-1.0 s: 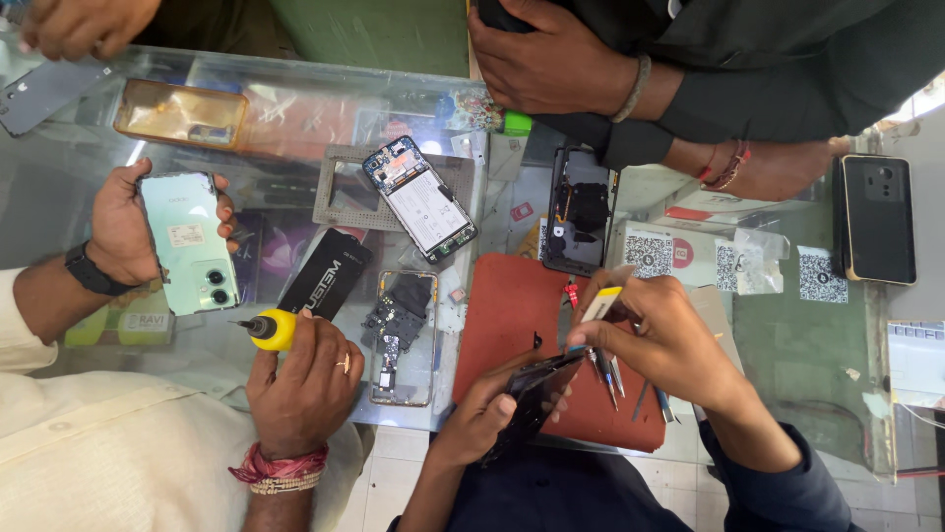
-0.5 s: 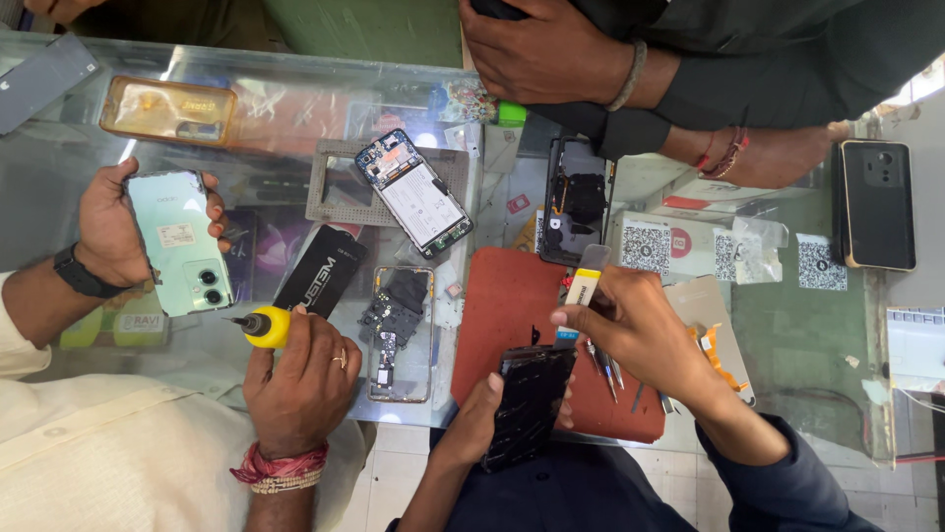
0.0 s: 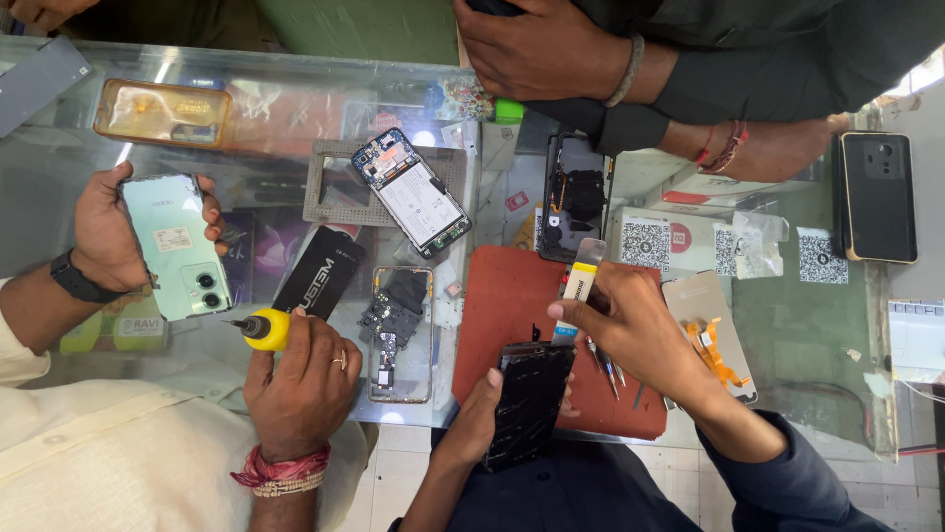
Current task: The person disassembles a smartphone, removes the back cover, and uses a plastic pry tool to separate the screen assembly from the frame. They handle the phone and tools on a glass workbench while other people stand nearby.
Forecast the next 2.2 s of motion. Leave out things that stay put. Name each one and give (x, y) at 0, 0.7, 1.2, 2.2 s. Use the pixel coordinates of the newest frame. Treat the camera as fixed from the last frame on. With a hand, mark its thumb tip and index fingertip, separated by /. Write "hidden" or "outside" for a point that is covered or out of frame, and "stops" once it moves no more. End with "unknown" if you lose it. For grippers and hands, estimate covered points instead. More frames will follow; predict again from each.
black smartphone frame: (527, 402) (488, 377) (467, 355) (482, 362)
black phone screen assembly: (527, 405) (490, 378) (496, 353) (512, 353)
yellow and white pry tool: (579, 290) (592, 306) (561, 351) (549, 339)
left hand: (287, 332)/(277, 306) (246, 336)/(254, 314) (239, 347)/(263, 322) (258, 344)/(255, 318)
right hand: (554, 308)/(584, 315) (572, 315)/(559, 320) (520, 372)/(530, 361) (524, 359)/(527, 353)

